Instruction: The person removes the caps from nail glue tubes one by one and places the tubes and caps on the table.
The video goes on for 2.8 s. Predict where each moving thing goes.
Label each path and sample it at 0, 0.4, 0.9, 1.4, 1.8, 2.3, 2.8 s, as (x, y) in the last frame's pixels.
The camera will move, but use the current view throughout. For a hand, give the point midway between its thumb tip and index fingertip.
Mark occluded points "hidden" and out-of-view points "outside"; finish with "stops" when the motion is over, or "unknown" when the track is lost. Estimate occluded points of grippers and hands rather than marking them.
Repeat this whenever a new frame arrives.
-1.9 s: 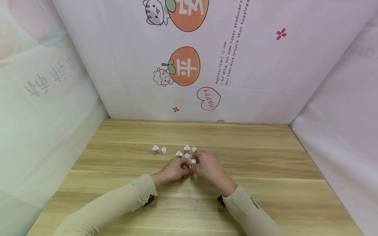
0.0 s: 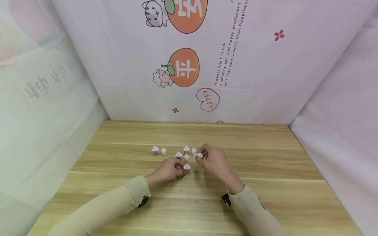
small pink and white nail glue bottle: (187, 169) (182, 168) (178, 165) stops
white nail glue cap: (199, 156) (200, 157) (199, 158) (195, 162) (192, 163) (188, 162) (186, 163)
left hand: (189, 172) (183, 171) (179, 169) (178, 167) (177, 167) (172, 170) (175, 176)
right hand: (201, 156) (202, 156) (200, 157) (196, 161) (194, 163) (192, 163) (191, 164)

